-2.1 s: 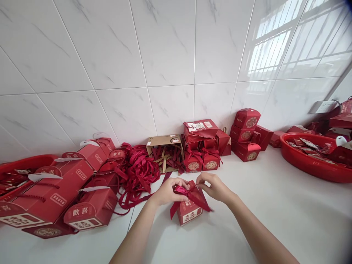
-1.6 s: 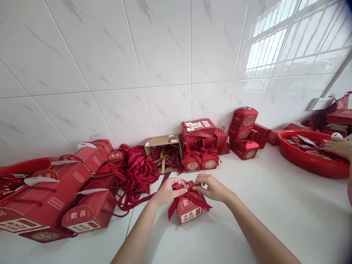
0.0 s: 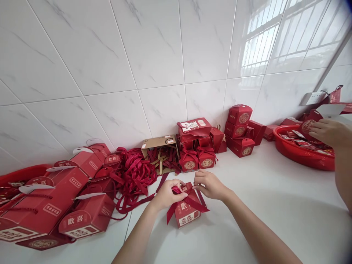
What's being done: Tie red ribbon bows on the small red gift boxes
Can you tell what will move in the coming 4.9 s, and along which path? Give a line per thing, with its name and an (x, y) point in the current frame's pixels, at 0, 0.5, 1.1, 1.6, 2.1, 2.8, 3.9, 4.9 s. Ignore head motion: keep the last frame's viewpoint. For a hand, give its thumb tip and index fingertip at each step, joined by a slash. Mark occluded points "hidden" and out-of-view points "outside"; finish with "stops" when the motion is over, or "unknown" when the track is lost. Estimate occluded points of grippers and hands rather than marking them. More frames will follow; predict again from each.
small red gift box with ribbon bow: (186, 207) (182, 200) (225, 148) (223, 155) (223, 154) (224, 153) (225, 156) (225, 156)
red gift box with red cord handle: (33, 213) (33, 213) (33, 213) (33, 213) (33, 213) (33, 213) (33, 213) (31, 220)
left hand: (188, 195)/(178, 195) (151, 176)/(140, 165) (119, 179)/(103, 177) (122, 177)/(106, 169) (174, 179)/(175, 170) (188, 173)/(188, 168) (186, 181)/(186, 168) (58, 184)/(21, 183)
right hand: (193, 185)/(198, 190) (176, 227)/(178, 192) (222, 156)/(231, 142) (220, 163)/(234, 152) (217, 164)/(231, 151) (221, 160)/(233, 151) (211, 176)/(202, 166) (208, 178)/(203, 174)

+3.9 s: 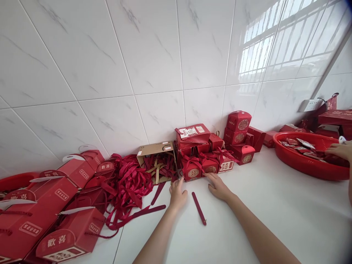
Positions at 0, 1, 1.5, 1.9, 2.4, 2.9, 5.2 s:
red gift box with red cord handle: (15, 231) (3, 244) (16, 238) (88, 217) (156, 196) (170, 199) (170, 199)
small red gift box with open flaps: (52, 194) (46, 202) (50, 200) (114, 193) (180, 186) (195, 192) (195, 192)
small red gift box with open flaps: (77, 172) (77, 172) (77, 172) (77, 172) (77, 172) hidden outside
open red gift box with red cord: (92, 158) (92, 158) (92, 158) (92, 158) (92, 158) hidden outside
left hand: (183, 192)/(184, 177) (39, 199)/outside (52, 192)/(34, 186) unknown
right hand: (211, 186)/(201, 175) (207, 189)/(202, 184) (207, 187)/(203, 182) (207, 187)/(202, 181) (209, 187)/(204, 181) (208, 187)/(204, 182) (210, 190)/(209, 186)

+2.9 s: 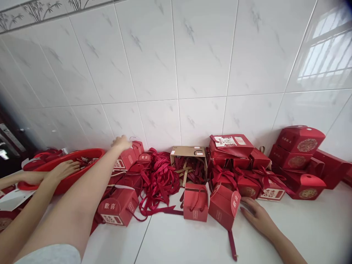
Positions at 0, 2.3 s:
right hand: (242, 207)/(237, 199) (245, 211)/(243, 206)

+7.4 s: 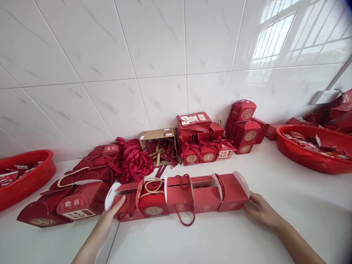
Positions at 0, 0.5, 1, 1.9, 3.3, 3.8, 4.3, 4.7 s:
red gift box with red cord handle: (179, 194) (175, 200) (179, 203) (179, 203) (179, 203) (180, 202) (178, 200) (188, 180)
small red gift box with open flaps: (206, 194) (204, 200) (206, 200) (206, 200) (206, 200) (206, 200) (206, 200) (197, 224)
small red gift box with open flaps: (232, 191) (230, 197) (237, 195) (233, 192) stops
open red gift box with red cord: (123, 202) (113, 206) (118, 214) stops
red gift box with gold cord: (152, 199) (142, 202) (144, 207) stops
long red ribbon: hidden hidden hidden (152, 179) hidden (255, 234) (245, 223) (243, 244)
right hand: (242, 205)/(232, 192) (241, 188)/(238, 179) (238, 188)/(235, 180) (251, 192)/(244, 187) unknown

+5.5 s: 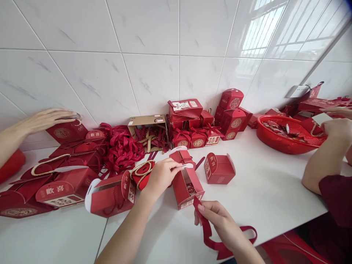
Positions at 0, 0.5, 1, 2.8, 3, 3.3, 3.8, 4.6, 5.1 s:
small red gift box with open flaps: (188, 187) (187, 188) (188, 189) (186, 187) (187, 188) (191, 196) (194, 204) (196, 209) (196, 206)
long red ribbon: (208, 235) (205, 235) (206, 235) (209, 212) (209, 211) (208, 211) (214, 215) (217, 216) (188, 187)
left hand: (182, 167)/(184, 168) (182, 167)/(185, 162) (186, 175)/(193, 173) (179, 168)/(176, 174) (180, 169)/(179, 175) (184, 176)/(188, 182) (188, 182)/(195, 179) (190, 187)/(196, 179) (154, 153)/(153, 145)
right hand: (198, 202)/(198, 226) (195, 205)/(198, 227) (195, 203)/(198, 227) (293, 261)/outside unknown

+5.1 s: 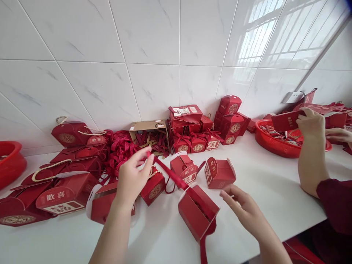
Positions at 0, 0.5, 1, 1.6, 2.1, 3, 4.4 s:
small red gift box with open flaps: (198, 211) (199, 209) (190, 206) stops
long red ribbon: (190, 192) (202, 200) (192, 197) (191, 195) (193, 195) (194, 200) (191, 196)
left hand: (156, 158)/(156, 150) (190, 188)/(196, 188) (175, 193)/(167, 203) (175, 203)/(167, 212) (170, 200)/(168, 199) (190, 214)/(178, 185) (158, 209)/(158, 206)
right hand: (220, 192)/(220, 200) (215, 210)/(215, 210) (210, 197)/(211, 208) (209, 191)/(218, 203) (208, 189)/(211, 195) (201, 199)/(211, 203) (227, 200)/(228, 199)

